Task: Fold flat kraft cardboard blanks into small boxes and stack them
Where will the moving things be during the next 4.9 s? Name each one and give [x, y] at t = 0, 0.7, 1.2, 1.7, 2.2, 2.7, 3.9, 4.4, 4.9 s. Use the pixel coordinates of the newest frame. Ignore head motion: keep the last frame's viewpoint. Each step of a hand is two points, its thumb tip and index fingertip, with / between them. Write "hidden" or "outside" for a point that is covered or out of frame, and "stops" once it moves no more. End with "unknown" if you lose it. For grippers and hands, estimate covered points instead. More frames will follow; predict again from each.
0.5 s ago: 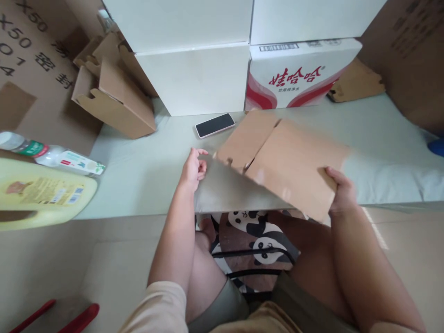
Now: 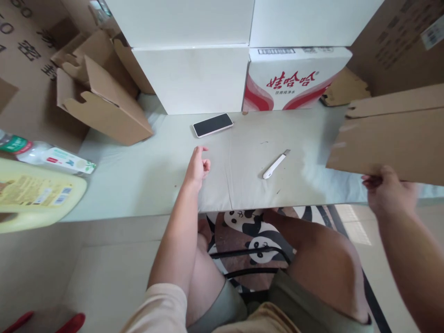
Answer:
kraft cardboard box: [392, 134] [342, 86] [342, 86] hidden hidden hidden hidden hidden hidden
kraft cardboard box: [105, 104] [105, 104] [105, 104] [105, 104] [111, 110] [143, 123] [247, 162] [226, 140] [254, 134]
left hand: [203, 147]/[208, 151] [204, 146]/[211, 151] [191, 151]/[193, 167] [163, 154]/[162, 171] [155, 154]/[153, 170] [99, 169]/[117, 171] [206, 144]/[216, 142] [182, 144]/[186, 140] [225, 150]/[229, 160]
right hand: [373, 163]/[383, 166] [315, 164]/[319, 159] [310, 170]/[316, 168] [245, 140]/[239, 134] [111, 106]/[109, 100] [182, 132]/[178, 128] [291, 170]/[284, 156] [274, 175]/[267, 154] [271, 188]/[261, 165]

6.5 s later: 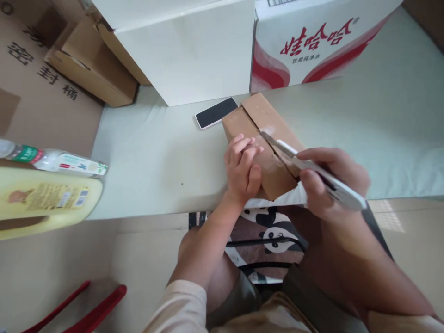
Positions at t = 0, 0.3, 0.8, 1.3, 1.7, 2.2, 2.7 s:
white utility knife: [316, 173] [294, 170] [330, 198] [378, 192] [292, 175] [287, 168] [365, 173]
right hand: [297, 167]/[292, 164] [283, 169]/[274, 167] [313, 183]/[300, 190] [359, 193]/[349, 200] [283, 175]/[270, 169] [282, 169]/[270, 161] [369, 173]/[341, 164]

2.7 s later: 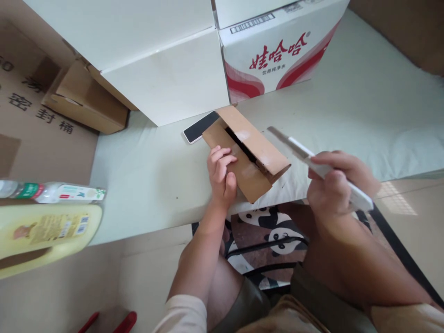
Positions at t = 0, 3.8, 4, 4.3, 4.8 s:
kraft cardboard box: [246, 153] outside [332, 38] [332, 38] hidden
white utility knife: [323, 169] [272, 155] stops
left hand: [230, 174]/[235, 161] [211, 154]/[222, 155] [208, 153]/[218, 154] [211, 168]/[205, 166] [176, 183]/[173, 182]
right hand: [322, 169]/[303, 163] outside [349, 105]/[345, 110] [327, 134]/[331, 123] [322, 140]/[322, 126]

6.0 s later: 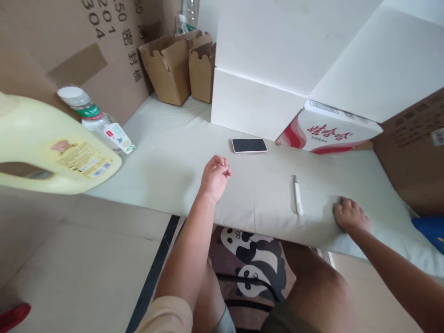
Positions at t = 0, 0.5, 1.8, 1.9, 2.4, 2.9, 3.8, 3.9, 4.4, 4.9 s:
kraft cardboard box: [202, 70] [202, 70] [188, 116] [205, 150] [282, 178] [303, 188] [293, 197] [294, 198] [284, 192] [302, 167]
left hand: [228, 169]/[218, 167] [197, 163]/[192, 164] [161, 160]/[152, 160] [160, 156]/[156, 154] [245, 160]/[252, 147] [275, 169]/[272, 155] [271, 167]/[264, 173] [273, 169]/[263, 164] [263, 163]/[258, 161] unknown
right hand: [336, 201]/[337, 198] [279, 163]/[284, 169] [206, 130]/[209, 133] [236, 158]/[239, 161] unknown

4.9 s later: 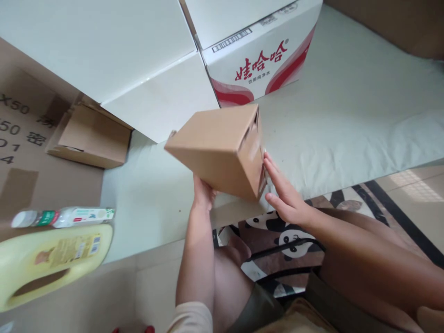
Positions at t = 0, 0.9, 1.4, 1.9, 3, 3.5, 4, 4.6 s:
kraft cardboard box: [219, 150] [226, 170] [232, 169] [248, 177] [242, 180] [246, 177] [248, 176] [231, 160]
white utility knife: [256, 152] [256, 152] [269, 156] [254, 165] [260, 193] [282, 160] [294, 141] [279, 147]
right hand: [264, 197]/[262, 160] [265, 180]/[253, 168] [277, 161]/[271, 152] [268, 172]/[259, 157] [270, 192]/[257, 188] unknown

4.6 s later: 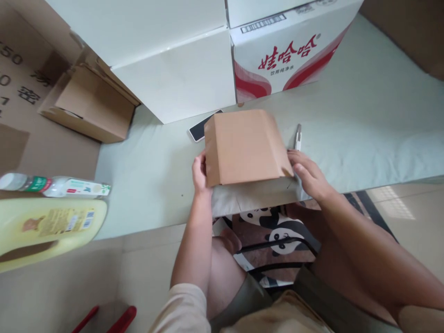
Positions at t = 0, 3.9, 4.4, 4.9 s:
left hand: [199, 153]/[212, 150] [207, 156]/[205, 149] [186, 163]/[179, 165] [127, 186]/[130, 190]

